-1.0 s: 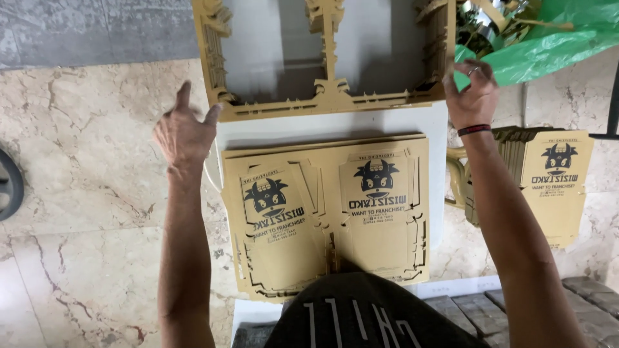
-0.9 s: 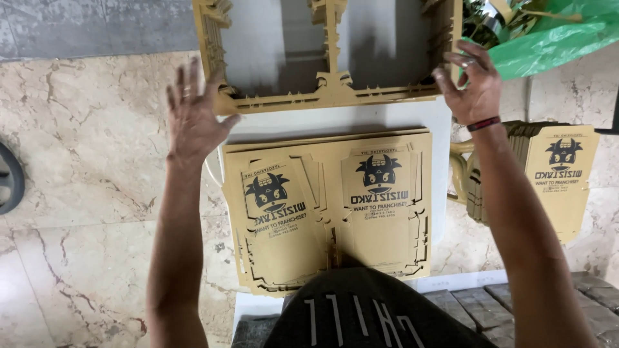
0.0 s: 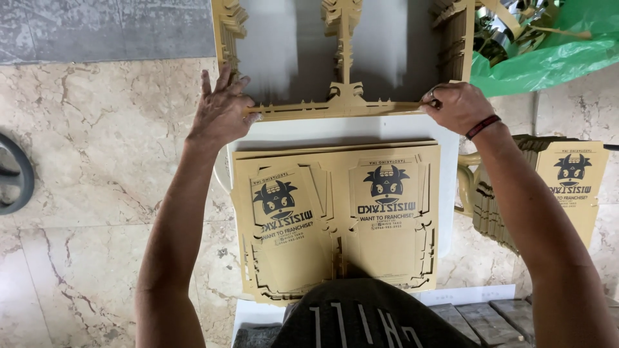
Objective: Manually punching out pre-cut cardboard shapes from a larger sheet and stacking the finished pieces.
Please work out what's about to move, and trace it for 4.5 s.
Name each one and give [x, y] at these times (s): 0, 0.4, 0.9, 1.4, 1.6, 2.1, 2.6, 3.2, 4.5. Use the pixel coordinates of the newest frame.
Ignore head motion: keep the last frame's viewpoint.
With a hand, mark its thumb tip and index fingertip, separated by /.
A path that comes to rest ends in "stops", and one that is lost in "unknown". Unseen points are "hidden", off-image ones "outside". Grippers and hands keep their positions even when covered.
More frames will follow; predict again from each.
right hand: [424, 106]/[430, 104] [423, 104]/[429, 104] [424, 106]/[431, 105] [430, 105]/[437, 103] [430, 104]/[438, 101] [428, 101]/[435, 95] [422, 109]/[431, 97] [425, 91]/[435, 98] [438, 89]/[438, 85]

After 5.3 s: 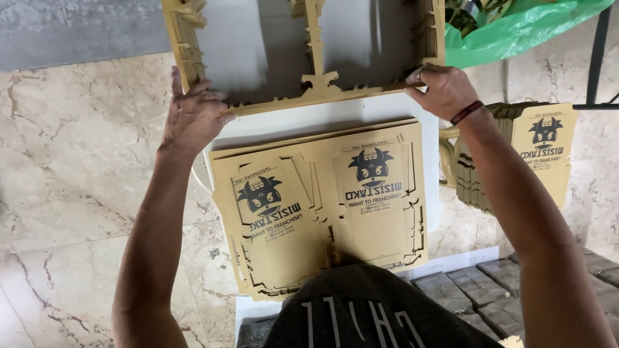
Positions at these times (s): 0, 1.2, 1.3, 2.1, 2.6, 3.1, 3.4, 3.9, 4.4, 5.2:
left hand: [237, 119]/[231, 111] [232, 116]/[230, 111] [232, 117]/[230, 112] [234, 117]/[227, 113] [195, 147]/[159, 116] [256, 258]/[222, 246] [279, 274]/[249, 259] [260, 298]/[218, 288] [250, 284]/[211, 267] [261, 113]/[255, 107]
right hand: [407, 90]/[409, 79] [458, 15]/[459, 10] [453, 37]/[454, 37] [404, 89]/[408, 80] [431, 107]/[445, 92] [434, 212]/[444, 200] [428, 217]/[442, 204] [429, 101]/[427, 53] [430, 95]/[430, 50] [423, 83]/[419, 74]

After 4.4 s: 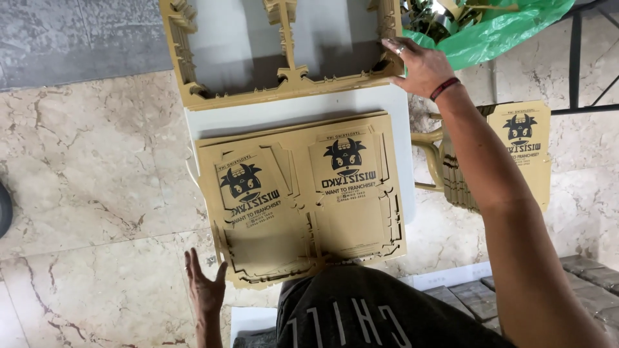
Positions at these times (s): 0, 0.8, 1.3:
left hand: [227, 262]/[190, 245] [240, 103]/[236, 98] [242, 107]/[235, 93]
right hand: [390, 82]/[384, 41] [386, 75]/[383, 68] [399, 86]/[412, 53]

